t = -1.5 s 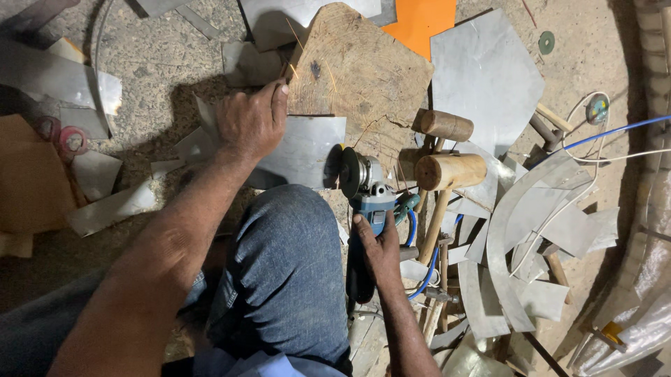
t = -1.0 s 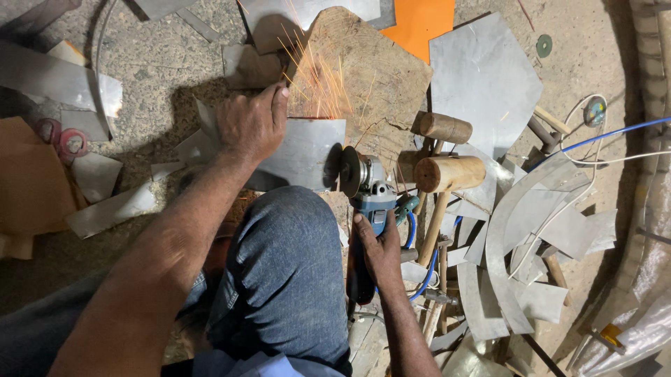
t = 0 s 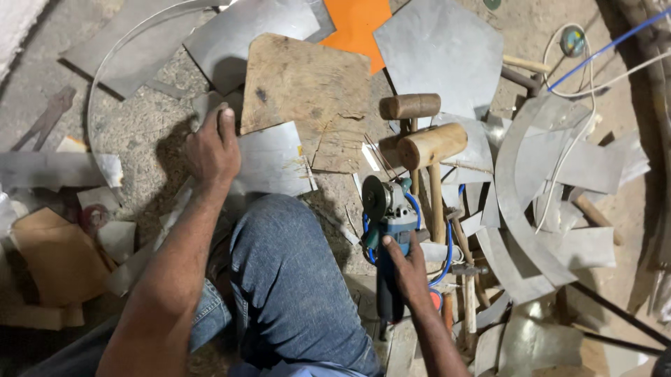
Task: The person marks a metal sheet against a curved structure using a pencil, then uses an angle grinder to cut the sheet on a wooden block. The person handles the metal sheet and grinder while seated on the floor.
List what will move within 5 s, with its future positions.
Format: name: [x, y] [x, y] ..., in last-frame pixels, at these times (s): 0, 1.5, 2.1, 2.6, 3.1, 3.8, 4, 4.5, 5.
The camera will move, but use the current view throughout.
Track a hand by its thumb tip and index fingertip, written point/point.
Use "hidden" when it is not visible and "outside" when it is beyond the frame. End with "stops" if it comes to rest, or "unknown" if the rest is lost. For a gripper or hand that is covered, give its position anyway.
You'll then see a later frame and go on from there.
blue angle grinder: [394, 232] [397, 242] [407, 233] [416, 222] [452, 185] [441, 148] [440, 143] [435, 136] [434, 133]
curved welded metal sheet: [267, 162] [296, 142] [312, 117] [324, 132] [326, 146] [327, 147] stops
left hand: [228, 110]/[227, 107] [301, 83]/[281, 108] [253, 93]/[268, 119] [280, 108]/[280, 130] [310, 109]/[305, 126] [294, 110]/[304, 140] [294, 109]/[304, 124] [296, 108]/[307, 123] [297, 107]/[310, 127]
right hand: [387, 237]/[398, 224] [401, 248]/[397, 239] [409, 237]/[403, 230] [417, 229]/[431, 226] [446, 196]/[463, 175] [431, 164]/[448, 131] [429, 159]/[449, 131] [425, 150]/[444, 122] [422, 148]/[439, 125]

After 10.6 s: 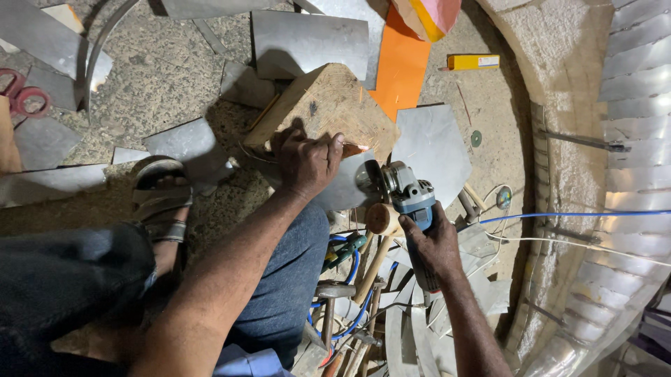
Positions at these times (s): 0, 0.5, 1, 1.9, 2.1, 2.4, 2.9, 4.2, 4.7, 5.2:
blue angle grinder: [416, 212] [417, 210] [418, 210] [409, 205] [408, 206] [408, 211] [407, 209] [409, 248] [406, 227] [403, 207]
left hand: [341, 136]/[334, 149] [340, 136]/[333, 151] [342, 135]/[334, 149] [341, 137]/[332, 158] [340, 135]/[337, 152] [339, 136]/[333, 153] [336, 134]/[330, 151] [337, 135]/[331, 152] [337, 134]/[331, 150] [331, 133]/[319, 157]
right hand: [403, 220]/[418, 203] [402, 218]/[419, 198] [404, 219]/[417, 200] [394, 211]/[411, 203] [393, 214]/[411, 207] [393, 220]/[412, 213] [391, 219]/[413, 208] [399, 252]/[424, 245] [392, 237]/[415, 227] [391, 219]/[418, 199]

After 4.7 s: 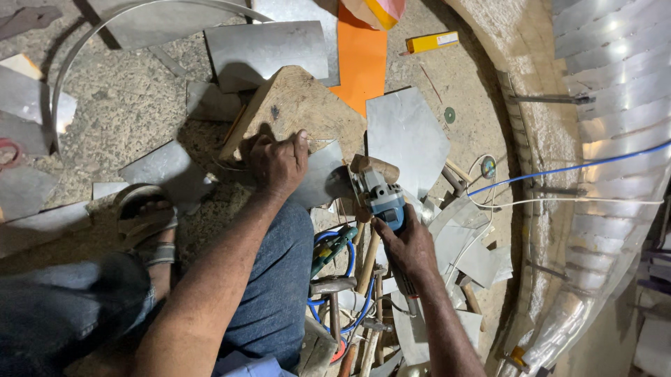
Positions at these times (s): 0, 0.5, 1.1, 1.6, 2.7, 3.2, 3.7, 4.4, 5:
blue angle grinder: [388, 210] [380, 191] [391, 188] [389, 186] [390, 214] [390, 275] [384, 283] [384, 178] [384, 214]
curved welded metal sheet: [312, 178] [308, 179] [314, 181] [314, 179] [312, 178] [310, 175] [322, 164] [318, 172] [313, 169]
left hand: [305, 133]/[303, 149] [298, 133]/[292, 158] [306, 133]/[304, 147] [306, 133]/[303, 149] [302, 131]/[300, 150] [299, 169]/[282, 152] [326, 157]/[306, 130] [318, 165]/[296, 138] [312, 166]/[294, 149]
right hand: [375, 222]/[397, 209] [370, 204]/[395, 182] [380, 200]/[397, 183] [377, 199]/[399, 182] [380, 227]/[398, 210] [383, 279]/[400, 275] [375, 289]/[378, 278] [370, 209]/[406, 176] [370, 239]/[403, 214]

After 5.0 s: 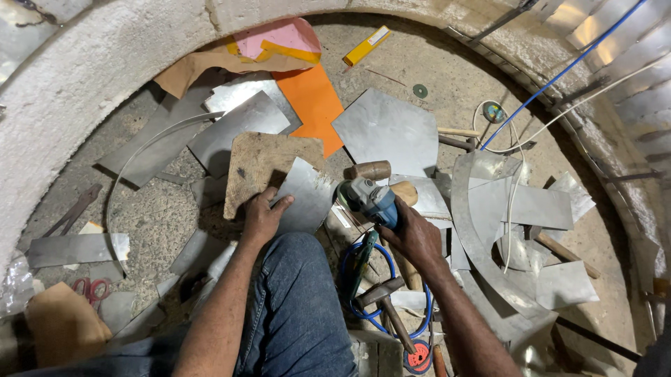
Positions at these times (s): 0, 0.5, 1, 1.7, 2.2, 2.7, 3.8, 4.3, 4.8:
blue angle grinder: [379, 205] [412, 262] [410, 274] [413, 251] [388, 195] [379, 204] [396, 262] [389, 242] [383, 205]
curved welded metal sheet: [301, 199] [288, 167] [276, 183] [287, 197] [307, 193] [306, 194] [299, 195] [302, 195] [304, 197]
left hand: [295, 196]/[281, 191] [279, 165]/[268, 170] [310, 213]/[317, 197] [246, 188]/[231, 188] [265, 180]/[254, 181] [267, 180]/[257, 177] [258, 186]/[246, 185] [263, 187]/[250, 179] [263, 190]/[253, 183]
right hand: [377, 232]/[397, 196] [401, 272]/[420, 253] [399, 280]/[408, 268] [401, 260]/[413, 248] [384, 219]/[405, 188] [378, 227]/[395, 195] [393, 261]/[408, 262] [382, 241]/[391, 242] [378, 201]/[389, 210]

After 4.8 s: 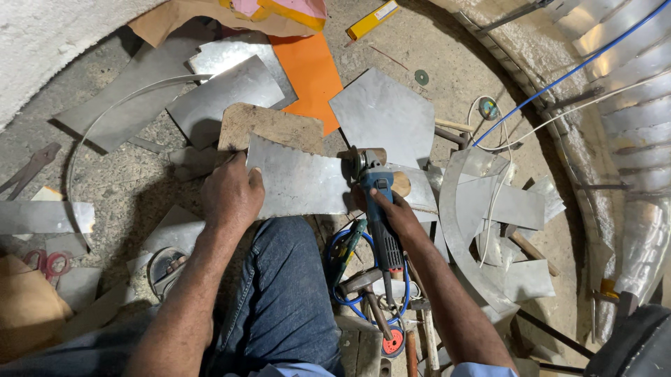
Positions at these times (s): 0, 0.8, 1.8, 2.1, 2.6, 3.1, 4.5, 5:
blue angle grinder: [377, 196] [401, 293] [392, 298] [387, 307] [391, 320] [374, 307] [350, 285] [349, 283]
curved welded metal sheet: [300, 182] [265, 165] [247, 87] [256, 149] [268, 157] [301, 167] [301, 176] [304, 174]
left hand: [256, 171]/[244, 162] [225, 134]/[200, 98] [213, 95]/[216, 123] [208, 112]/[229, 118] [240, 111]/[248, 119] [284, 121]/[275, 144] [291, 140]/[276, 155] [293, 138]/[278, 152]
right hand: [374, 192]/[382, 201] [397, 295]/[390, 304] [391, 307]/[385, 309] [386, 316]/[376, 317] [385, 327]/[378, 330] [368, 318]/[367, 316] [344, 287]/[350, 281] [341, 285]/[350, 280]

